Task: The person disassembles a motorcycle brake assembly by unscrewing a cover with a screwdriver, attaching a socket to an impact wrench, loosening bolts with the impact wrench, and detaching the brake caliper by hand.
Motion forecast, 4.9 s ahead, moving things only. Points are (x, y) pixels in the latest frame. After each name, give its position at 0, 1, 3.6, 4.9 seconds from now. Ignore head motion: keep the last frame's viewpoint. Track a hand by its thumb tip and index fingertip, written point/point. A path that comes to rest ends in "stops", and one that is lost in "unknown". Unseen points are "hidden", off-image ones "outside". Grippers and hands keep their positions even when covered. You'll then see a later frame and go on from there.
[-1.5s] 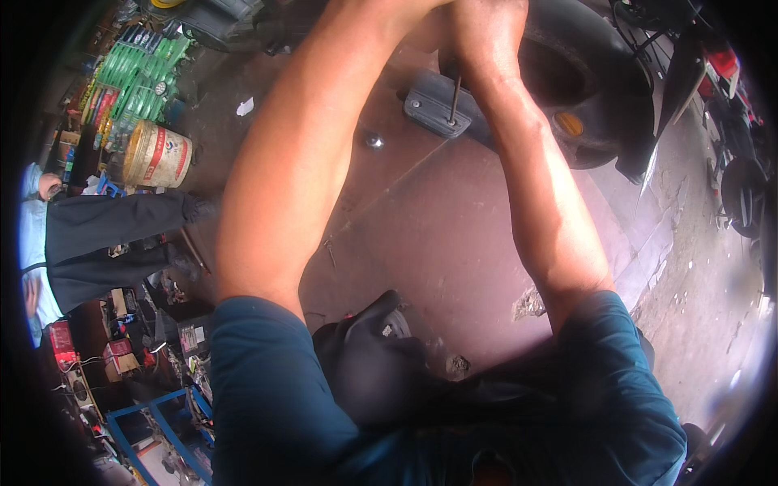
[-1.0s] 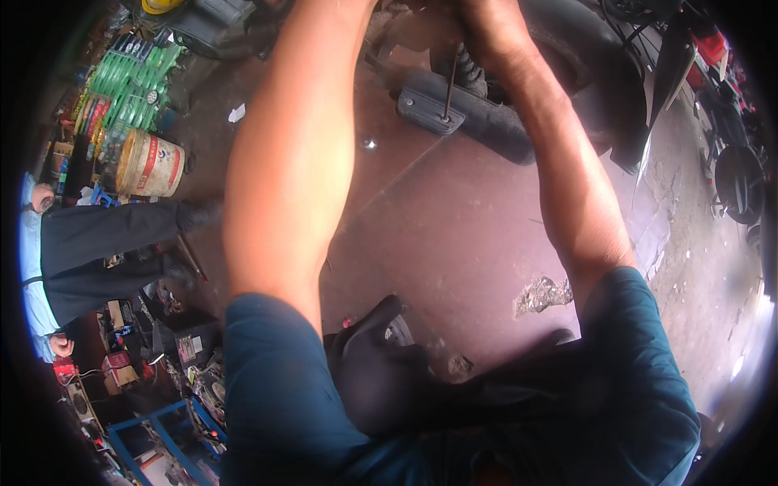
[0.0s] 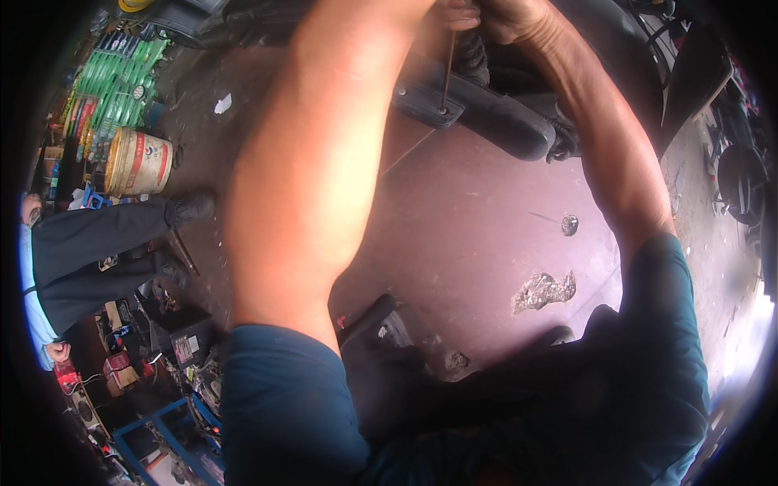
long screwdriver with red and black handle: (451, 51) outside (258, 51) hidden
right hand: outside outside (553, 134)/(545, 128) (541, 133)/(507, 131)

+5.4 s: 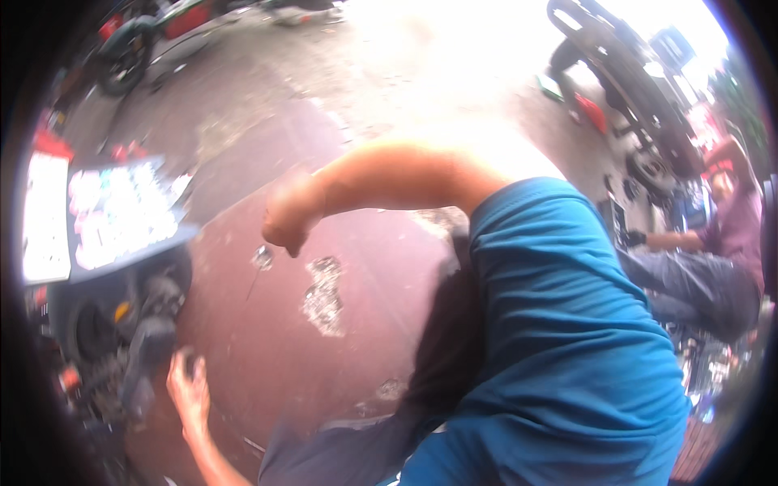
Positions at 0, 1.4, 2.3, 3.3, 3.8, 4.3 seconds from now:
left hand: (198, 364)/(192, 352) (421, 44)/(431, 34) (644, 63)/(653, 68) (691, 173)/(697, 169) (698, 160)/(697, 152) (700, 168)/(698, 159)
right hand: (300, 249)/(299, 235) (470, 329)/(492, 315) (562, 242)/(556, 260) (634, 275)/(632, 280) (623, 272)/(622, 268) (641, 292)/(640, 295)

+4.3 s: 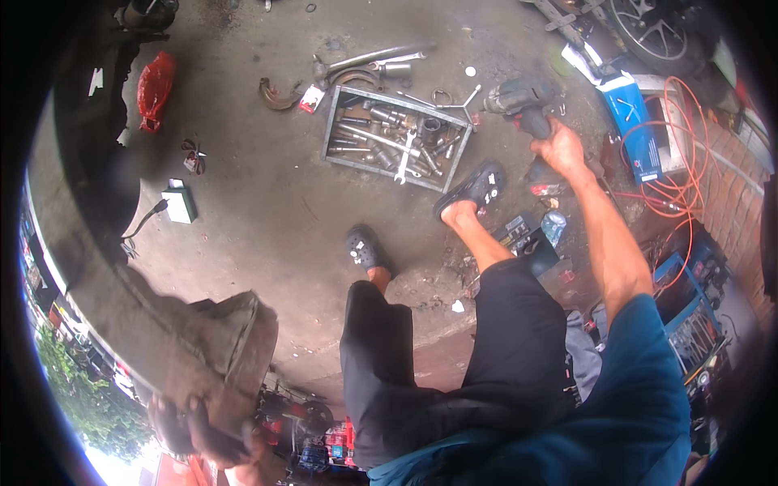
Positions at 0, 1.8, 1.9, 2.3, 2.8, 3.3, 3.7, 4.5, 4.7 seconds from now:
cordless impact wrench: (530, 124) (332, 248) (319, 246) (280, 190) (275, 207) (274, 218) (265, 220) stops
silver open-ended spanner: (405, 157) (405, 157) (405, 157) (405, 157) (399, 162) (376, 169) stops
long steel extension bar: (377, 139) (377, 139) (377, 139) (377, 139) (377, 139) (376, 142) (377, 167) stops
left hand: (233, 418)/(168, 387) (357, 264)/(350, 233) (348, 262)/(339, 228) (300, 200)/(280, 164) (290, 216)/(268, 178) (287, 223)/(271, 188) (282, 226)/(258, 191) (284, 235)/(259, 202) (284, 233)/(257, 199)
right hand: (539, 143)/(548, 120) (409, 148)/(416, 128) (413, 148)/(417, 127) (427, 161)/(418, 145) (408, 149)/(390, 139) (402, 118)/(404, 103) (419, 145)/(410, 132) (403, 166)/(395, 153) (416, 141)/(410, 126)

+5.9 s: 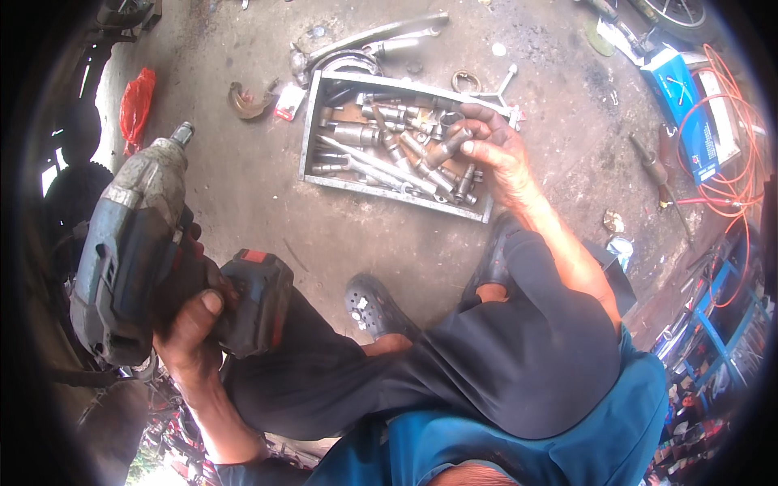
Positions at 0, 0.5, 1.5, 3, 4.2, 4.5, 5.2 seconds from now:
cordless impact wrench: (164, 265) (159, 271) (153, 303) (163, 301) (172, 317) (166, 315) (160, 311)
metal tool tray of sockets: (407, 145) (407, 145) (407, 145) (461, 128) (477, 129) stops
left hand: (210, 299)/(181, 235) (211, 303)/(179, 239) (218, 309)/(182, 258) (225, 323)/(197, 267) (215, 336)/(172, 282) (210, 347)/(173, 293) (208, 331)/(178, 286)
right hand: (471, 146)/(466, 112) (441, 161)/(453, 121) (431, 188)/(426, 166) (465, 157)/(453, 126) (487, 144)/(477, 108) (482, 106)/(471, 81) (533, 146)/(534, 125)

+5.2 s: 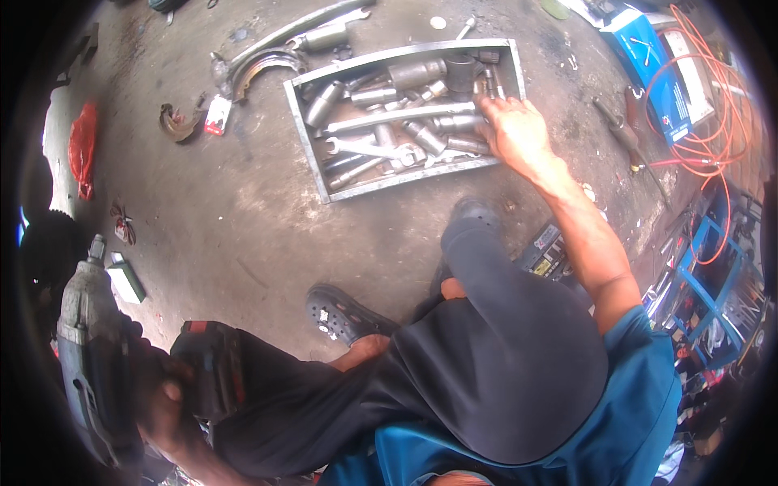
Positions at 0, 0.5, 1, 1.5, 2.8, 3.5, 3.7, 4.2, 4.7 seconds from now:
cordless impact wrench: (124, 371) (170, 288) outside hidden outside outside outside outside outside
left hand: (170, 383)/(135, 339) (208, 302)/(202, 279) outside unknown
right hand: (485, 122)/(483, 99) (470, 248)/(478, 218) (540, 437)/(541, 427) outside/(476, 484) (580, 474)/(583, 454) (657, 315)/(653, 293) (699, 264)/(696, 222) unknown

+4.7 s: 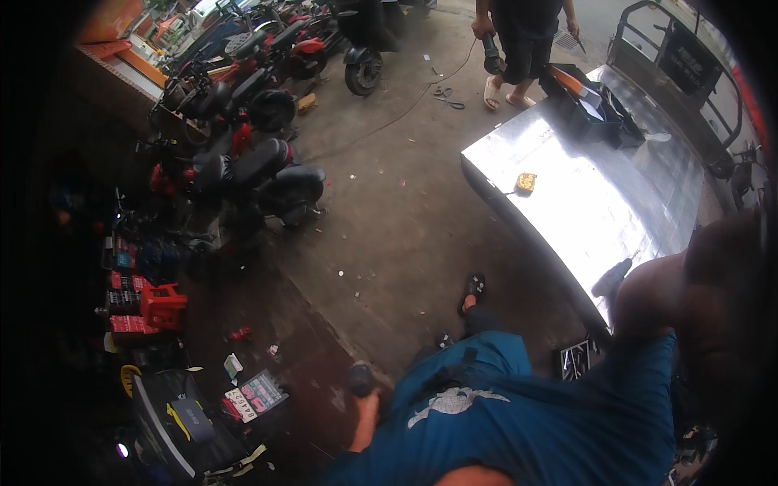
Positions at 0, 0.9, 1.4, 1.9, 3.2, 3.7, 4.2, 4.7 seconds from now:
cordless impact wrench: (361, 382) (323, 286) (324, 206) (330, 161) (390, 104) (403, 73) (452, 87) (453, 92)
left hand: (379, 390)/(363, 387) (343, 289)/(335, 292) (336, 211)/(330, 214) (343, 165)/(337, 167) (399, 103)/(393, 106) (410, 67)/(406, 73) (456, 81)/(452, 88) (453, 88)/(452, 95)
right hand: (675, 248)/(696, 191) (413, 13)/outside (482, 205)/(488, 206) (497, 93)/(504, 95) (503, 62)/(507, 66) (460, 52)/(460, 54) (451, 79)/(454, 79) (442, 84)/(445, 85)

